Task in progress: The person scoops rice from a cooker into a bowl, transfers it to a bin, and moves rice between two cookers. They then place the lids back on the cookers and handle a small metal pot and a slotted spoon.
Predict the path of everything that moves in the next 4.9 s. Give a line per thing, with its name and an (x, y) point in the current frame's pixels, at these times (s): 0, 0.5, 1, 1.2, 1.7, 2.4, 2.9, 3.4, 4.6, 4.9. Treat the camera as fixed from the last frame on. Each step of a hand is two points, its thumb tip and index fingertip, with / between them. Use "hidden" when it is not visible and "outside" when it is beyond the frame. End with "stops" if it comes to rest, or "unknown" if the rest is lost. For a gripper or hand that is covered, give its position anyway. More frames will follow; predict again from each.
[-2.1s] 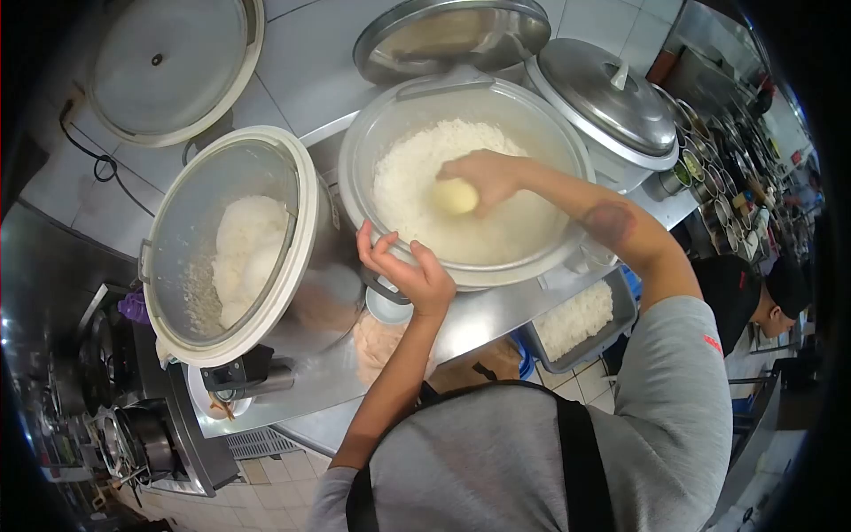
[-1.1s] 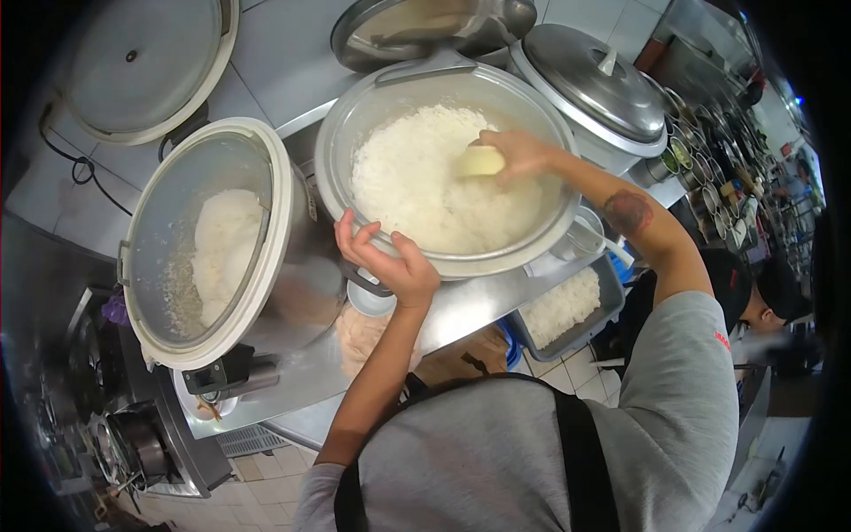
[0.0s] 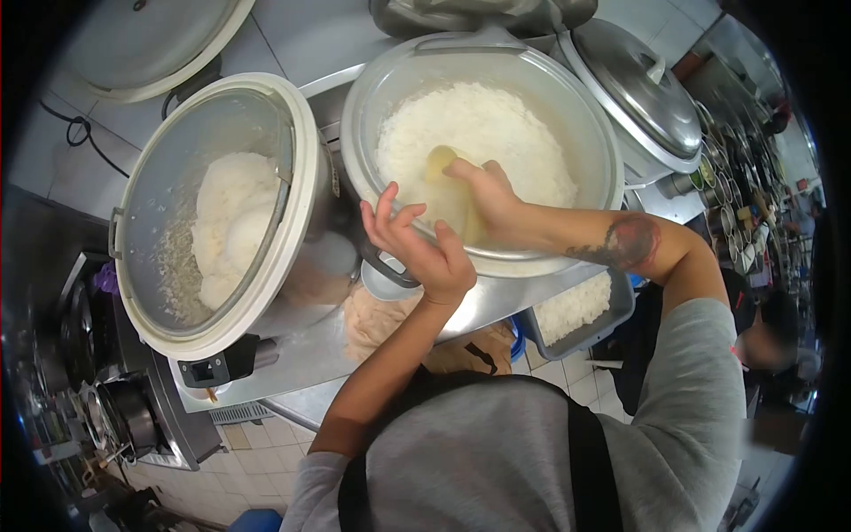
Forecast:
yellow plastic bowl: (449, 193) (419, 160) (473, 116) (464, 55) (149, 189) (480, 203) stops
small white bowl: (387, 281) (387, 281) (387, 281) (387, 281) (387, 281) (387, 281) (387, 281) (392, 268) (358, 313) (358, 313)
left hand: (441, 227)/(423, 208) (438, 223)/(420, 203) (442, 224)/(412, 209) (442, 225)/(410, 212) (452, 226)/(416, 207) (453, 232)/(434, 216) (417, 324)/(399, 315) (421, 283)/(395, 243) (398, 242)/(379, 220) (403, 222)/(383, 192)
right hand: (448, 167)/(452, 181) (418, 131)/(403, 142) (512, 86)/(467, 89) (512, 14)/(451, 19) (140, 238)/(141, 176) (410, 137)/(423, 89) (380, 124)/(382, 117) (550, 150)/(540, 124) (594, 253)/(594, 245) (593, 307)/(592, 301)

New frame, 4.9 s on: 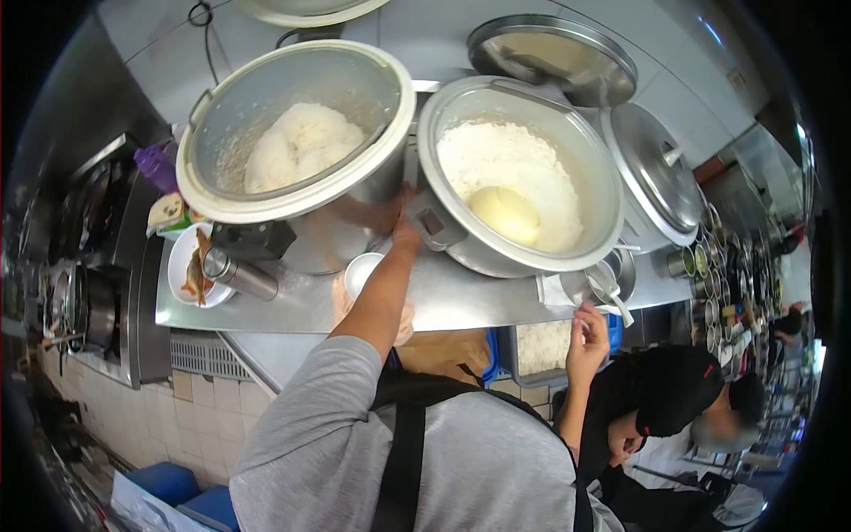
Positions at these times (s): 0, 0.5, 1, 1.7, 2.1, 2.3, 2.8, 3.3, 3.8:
left hand: (434, 215)/(426, 185) (419, 222)/(414, 213) (429, 240)/(422, 226) (545, 344)/(546, 329) (520, 329)/(523, 326) (445, 316)/(448, 311) (359, 350)/(358, 347) (375, 310)/(384, 311) (457, 288)/(464, 286)
right hand: (577, 319)/(576, 313) (552, 325)/(551, 318) (531, 318)/(528, 313) (572, 391)/(573, 387) (548, 360)/(549, 356) (470, 305)/(465, 298) (406, 232)/(407, 225) (407, 250)/(409, 249) (495, 313)/(494, 307)

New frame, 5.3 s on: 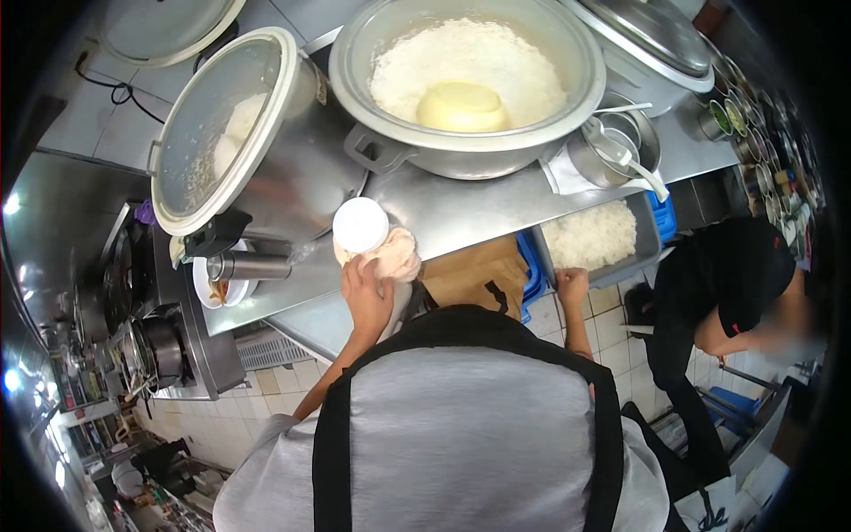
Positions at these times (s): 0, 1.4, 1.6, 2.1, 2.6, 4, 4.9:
yellow plastic bowl: (461, 109) (444, 114) (461, 113) (473, 96) (460, 128) (427, 52) (382, 79)
peach cloth: (388, 257) (404, 226) (420, 228) stops
left hand: (387, 280)/(376, 261) (418, 242)/(408, 227) (405, 214)/(391, 188) (388, 96)/(382, 103) (368, 99)/(354, 79) (368, 99)/(369, 85) (365, 102)/(368, 84)
right hand: (556, 271)/(562, 273) (455, 128)/(429, 95) (478, 142)/(429, 99) (457, 71)/(460, 65) (490, 139)/(423, 106) (442, 59)/(420, 32) (402, 85)/(374, 62)

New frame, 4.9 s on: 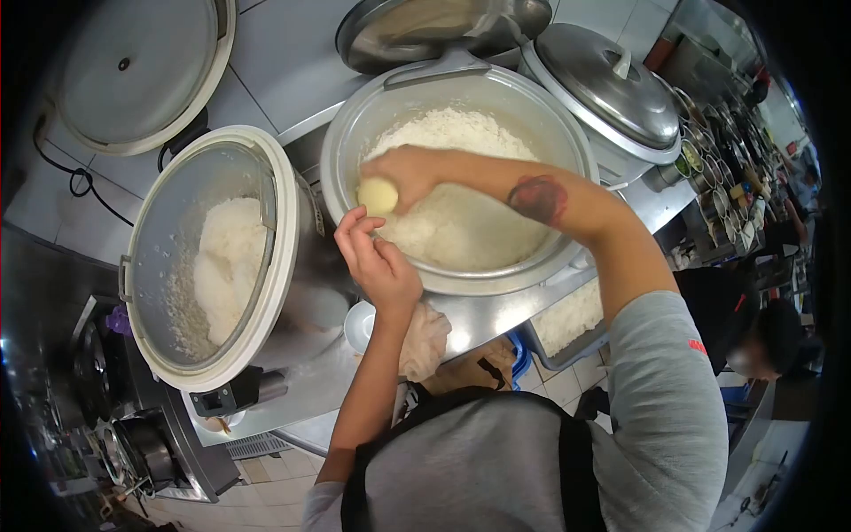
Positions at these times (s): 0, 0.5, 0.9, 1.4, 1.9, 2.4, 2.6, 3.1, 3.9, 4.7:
yellow plastic bowl: (378, 196) (477, 247) (442, 139) (484, 223) (447, 140) (493, 219) (493, 135) (515, 171) (512, 214) (480, 203)
right hand: (403, 207)/(370, 177) (510, 261)/(460, 238) (468, 156)/(432, 125) (511, 241)/(468, 199) (472, 155)/(446, 128) (520, 240)/(483, 198) (518, 160)/(488, 114) (534, 189)/(525, 161) (518, 199)/(507, 193) (499, 221)/(486, 190)

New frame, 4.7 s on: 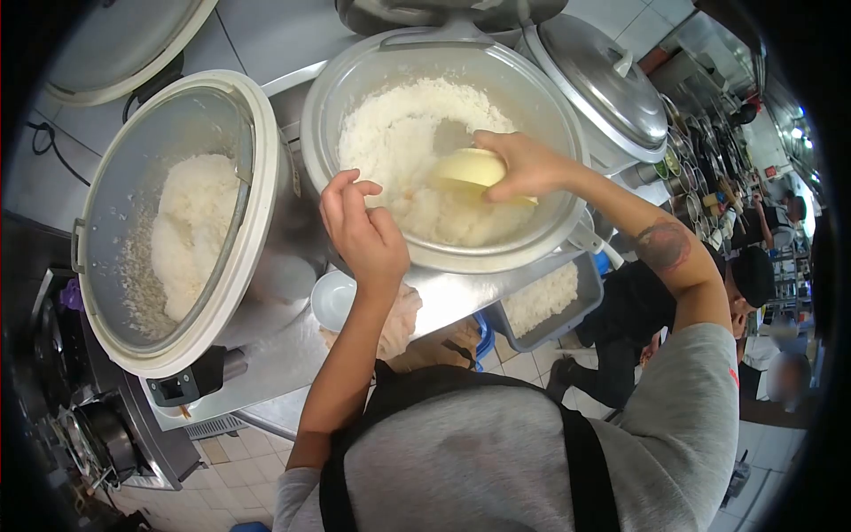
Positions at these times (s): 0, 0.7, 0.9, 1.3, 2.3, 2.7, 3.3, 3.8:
yellow plastic bowl: (475, 174) (449, 208) (463, 195) (456, 204) (430, 201) (422, 212) (516, 134) (146, 110)
left hand: (368, 210)/(374, 190) (373, 211)/(379, 194) (374, 212)/(379, 193) (370, 211)/(376, 192) (375, 211)/(380, 189) (374, 208)/(377, 187) (369, 210)/(373, 190) (366, 233)/(370, 218)
right hand: (494, 196)/(482, 163) (445, 212)/(460, 178) (433, 186)/(459, 175) (449, 195)/(458, 181) (426, 193)/(422, 190) (427, 199)/(414, 194) (567, 106)/(518, 102) (129, 119)/(177, 65)

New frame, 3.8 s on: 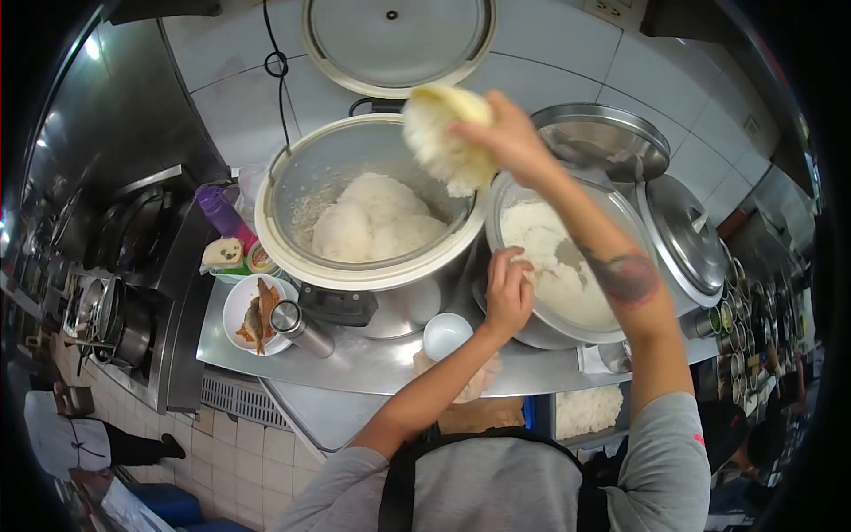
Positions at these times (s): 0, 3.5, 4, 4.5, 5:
yellow plastic bowl: (452, 130) hidden (582, 414) stops
hinged rice warmer lid: (398, 27) hidden (391, 183) (377, 179) (375, 178)

